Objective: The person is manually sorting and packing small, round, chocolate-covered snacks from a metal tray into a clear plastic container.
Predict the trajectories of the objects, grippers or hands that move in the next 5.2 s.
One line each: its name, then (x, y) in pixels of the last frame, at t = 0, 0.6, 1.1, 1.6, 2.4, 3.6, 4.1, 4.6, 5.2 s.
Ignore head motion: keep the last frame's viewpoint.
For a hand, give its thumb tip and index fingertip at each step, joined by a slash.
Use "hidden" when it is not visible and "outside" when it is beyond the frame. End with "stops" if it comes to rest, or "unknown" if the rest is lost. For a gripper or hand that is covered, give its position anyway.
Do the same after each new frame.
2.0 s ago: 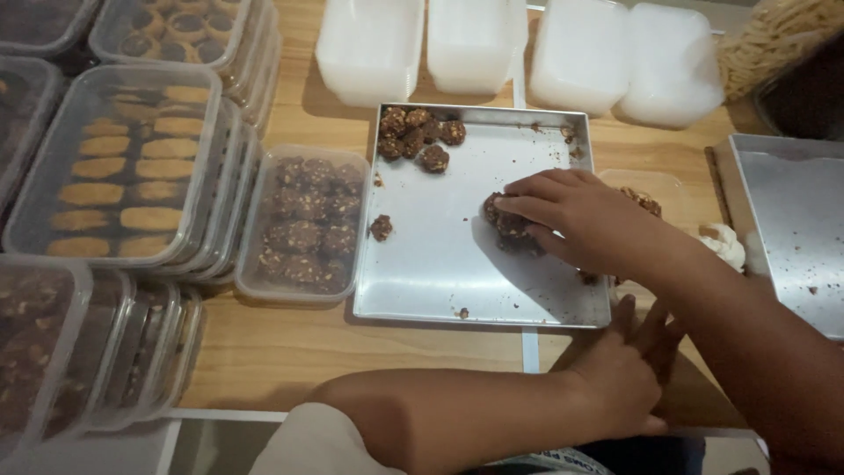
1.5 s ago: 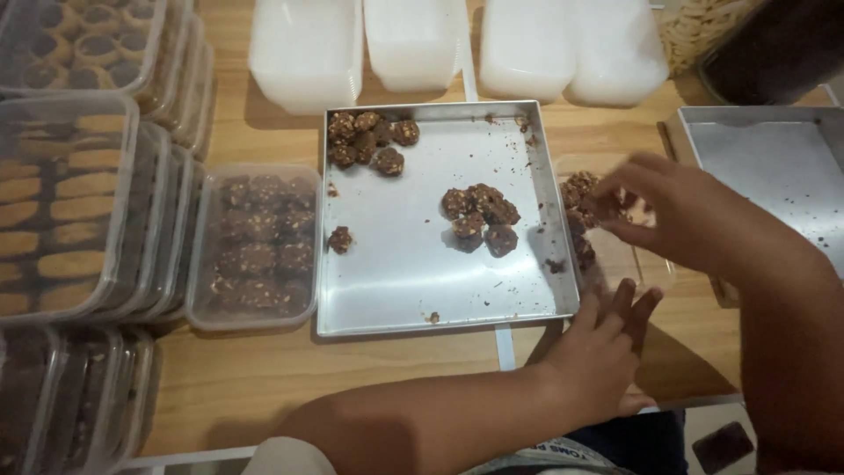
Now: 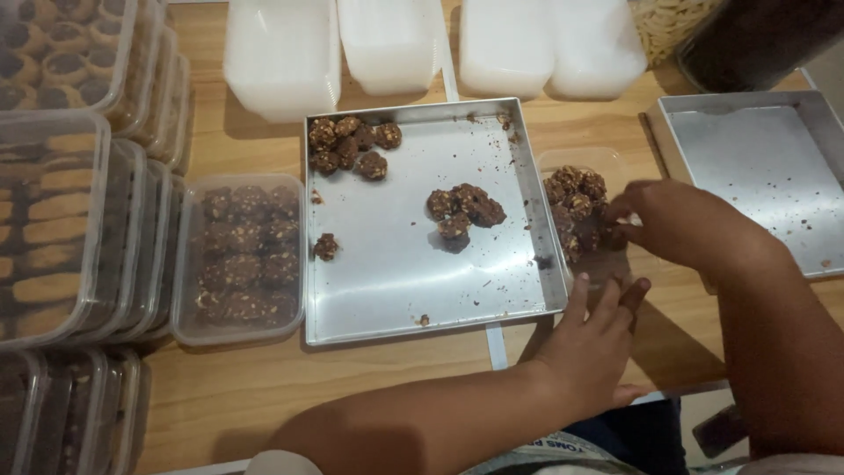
chocolate nut ball: (473, 199) (483, 203) (600, 260) (587, 260) hidden hidden hidden hidden hidden
chocolate nut ball: (489, 214) (489, 214) (489, 214) (489, 214) (497, 239) hidden hidden hidden hidden
chocolate nut ball: (454, 227) (454, 227) (454, 227) (454, 227) (454, 227) (454, 227) (500, 197) (559, 187) hidden
left hand: (646, 396)/(631, 309) (635, 398)/(622, 332) (647, 393)/(621, 325) (645, 392)/(621, 332) (641, 397)/(619, 326) (639, 396)/(638, 308) (639, 397)/(635, 317) (642, 393)/(631, 313) (644, 397)/(633, 333)
right hand: (622, 229)/(608, 225) (497, 222)/(480, 199) (604, 281)/(609, 268) (587, 273)/(590, 280) (505, 251)/(492, 233) (560, 239)/(544, 220) (508, 212)/(491, 195) (553, 187)/(552, 179) (474, 220)/(471, 209)

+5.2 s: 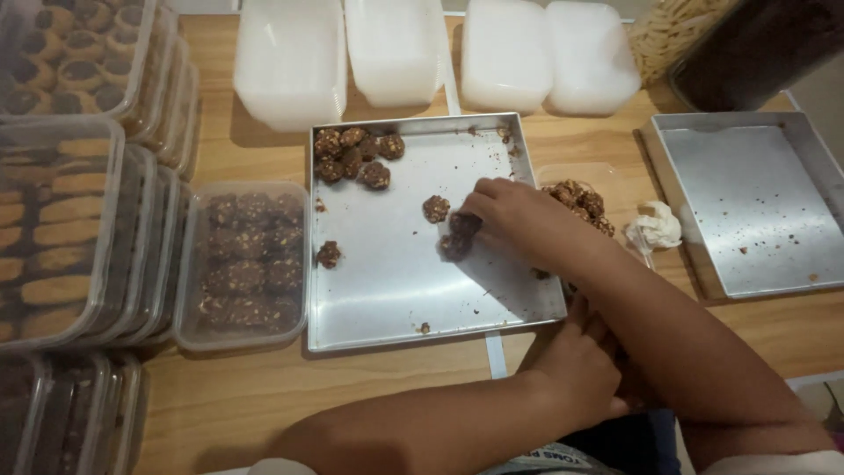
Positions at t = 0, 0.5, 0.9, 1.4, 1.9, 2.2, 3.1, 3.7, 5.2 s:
small knobbly chocolate nut ball: (328, 255) (328, 255) (328, 255) (328, 255) (328, 255) (328, 255) (328, 255) (328, 255) (572, 247)
chocolate nut ball: (464, 223) (596, 182) (591, 189) stops
chocolate nut ball: (455, 247) (455, 247) (455, 247) (471, 261) (577, 214) (556, 201) hidden hidden hidden
chocolate nut ball: (435, 208) (435, 208) (435, 208) (435, 208) (435, 208) (435, 208) (609, 217) hidden hidden
left hand: (642, 406)/(630, 343) (641, 402)/(631, 317) (640, 403)/(628, 319) (644, 404)/(631, 334) (641, 403)/(624, 323) (642, 403)/(617, 331) (641, 405)/(628, 320) (632, 369)/(637, 319) (642, 407)/(625, 329)
right hand: (476, 230)/(472, 220) (613, 183)/(607, 185) (612, 171)/(612, 174) (475, 273)/(457, 258) (585, 225)/(569, 211) (567, 209)/(562, 202) (605, 226)/(612, 216) (404, 268)/(385, 250) (579, 265)/(562, 240)

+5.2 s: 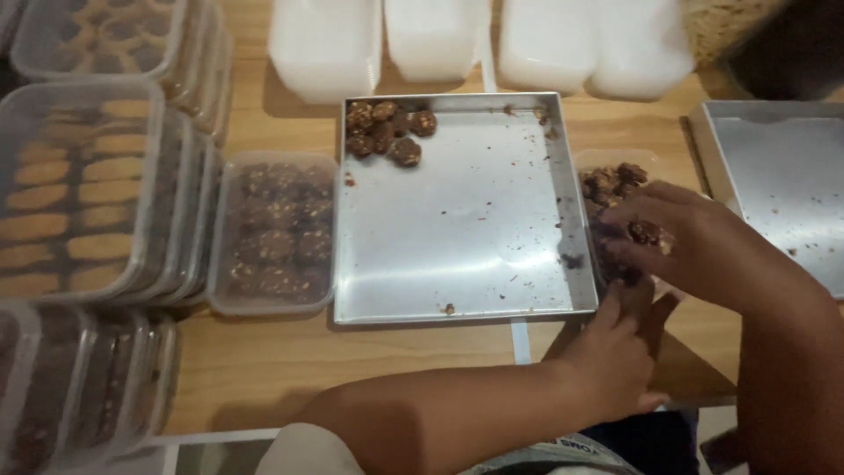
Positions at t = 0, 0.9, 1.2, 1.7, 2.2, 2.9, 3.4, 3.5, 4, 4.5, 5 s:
chocolate nut ball: (405, 153) (524, 181) (655, 235) (650, 248) hidden hidden hidden hidden hidden hidden hidden
chocolate nut ball: (422, 124) (422, 124) (422, 124) (422, 124) (430, 125) (442, 126) (451, 130) stops
chocolate nut ball: hidden hidden hidden hidden (356, 148) (359, 172) (361, 178) (361, 178) (409, 195) (487, 199) (487, 199)
chocolate nut ball: hidden hidden hidden hidden hidden hidden (421, 207) (421, 207) (421, 212) (487, 219) (487, 219)
chocolate nut ball: hidden hidden hidden hidden hidden (384, 137) (485, 206) (490, 204) (518, 191) (549, 177) (641, 185)
chocolate nut ball: hidden hidden hidden hidden hidden hidden (495, 225) (497, 225) (507, 225) (518, 226) (518, 226)
left hand: (668, 404)/(656, 324) (660, 404)/(656, 317) (668, 405)/(655, 321) (669, 406)/(660, 320) (655, 391)/(664, 309) (658, 390)/(652, 344) (661, 404)/(663, 319) (661, 389)/(665, 316) (646, 383)/(654, 341) (662, 406)/(655, 332) (656, 401)/(659, 310)
right hand: (615, 253)/(598, 227) (524, 199)/(513, 189) (683, 248)/(666, 229) (667, 256)/(650, 242) (421, 163)/(389, 120) (397, 182)/(374, 153) (490, 239)/(480, 220) (451, 229)/(435, 204) (420, 216)/(414, 201) (543, 198)/(534, 186) (643, 194)/(635, 194)

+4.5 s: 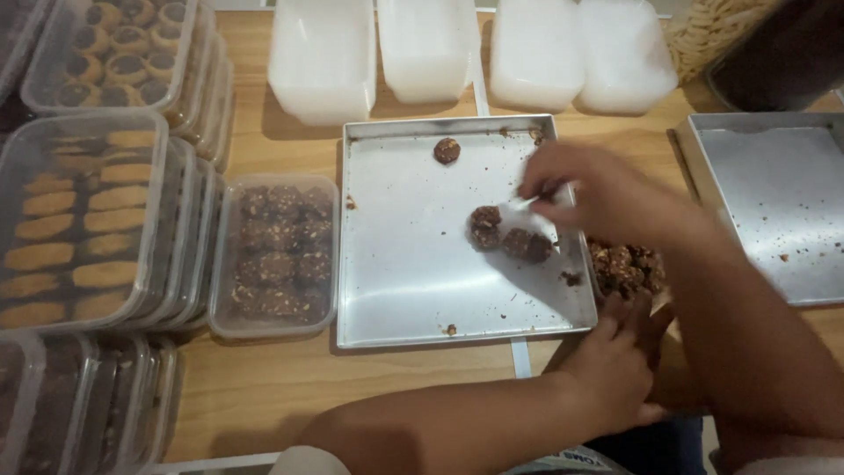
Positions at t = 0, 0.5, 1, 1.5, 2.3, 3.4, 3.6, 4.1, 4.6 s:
chocolate nut ball: (543, 190) (633, 195) (596, 186) (606, 181) (607, 185) (607, 186) (623, 178) hidden hidden
left hand: (667, 415)/(655, 340) (660, 410)/(658, 317) (666, 407)/(652, 333) (664, 408)/(658, 321) (665, 407)/(652, 323) (664, 406)/(650, 330) (664, 405)/(653, 320) (666, 410)/(652, 344) (667, 410)/(653, 346)
right hand: (538, 211)/(529, 199) (636, 204)/(629, 203) (591, 178)/(607, 174) (621, 189)/(607, 170) (613, 187)/(614, 175) (607, 208)/(602, 184) (626, 193)/(624, 182) (525, 229)/(510, 200) (497, 252)/(489, 246)

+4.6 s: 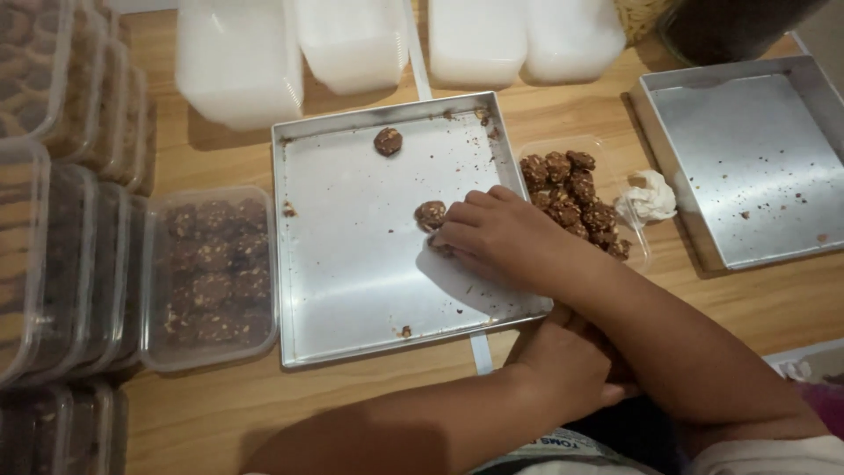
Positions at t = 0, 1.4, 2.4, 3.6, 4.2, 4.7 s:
chocolate nut ball: (430, 215) (430, 215) (441, 228) hidden (611, 183) (604, 171)
chocolate nut ball: (442, 243) (587, 160) hidden hidden hidden hidden
left hand: (639, 391)/(623, 325) (638, 389)/(618, 310) (632, 394)/(619, 324) (637, 391)/(618, 304) stops
right hand: (451, 251)/(442, 245) (589, 183)/(574, 159) (456, 244)/(434, 238) (530, 227)/(513, 217) (612, 177)/(611, 176) (615, 173)/(592, 164)

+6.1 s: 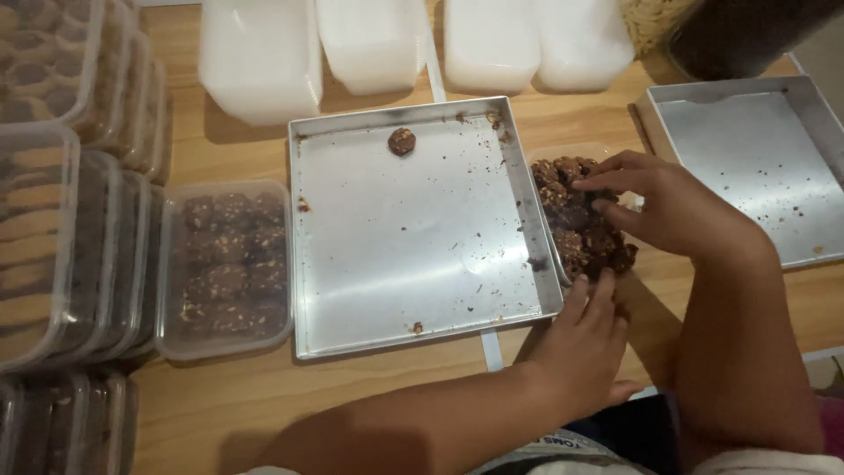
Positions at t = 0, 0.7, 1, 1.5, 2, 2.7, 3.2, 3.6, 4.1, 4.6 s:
chocolate nut ball: (401, 141) (401, 141) (401, 141) (447, 161) (647, 220) (595, 265) hidden hidden hidden hidden
left hand: (645, 387)/(618, 312) (644, 387)/(618, 314) (634, 395)/(618, 327) (631, 394)/(611, 328) (635, 380)/(658, 343) (625, 388)/(644, 368) (634, 384)/(659, 350) (629, 375)/(623, 379) (620, 390)/(613, 386) (622, 391)/(613, 388)
right hand: (604, 206)/(577, 186) (587, 194)/(576, 178) (471, 184)/(452, 165) (458, 175)/(447, 168) (660, 255)/(647, 217) (629, 282)/(599, 280) (621, 131)/(610, 116) (521, 76)/(519, 65) (525, 76)/(528, 68) (529, 64)/(535, 64)

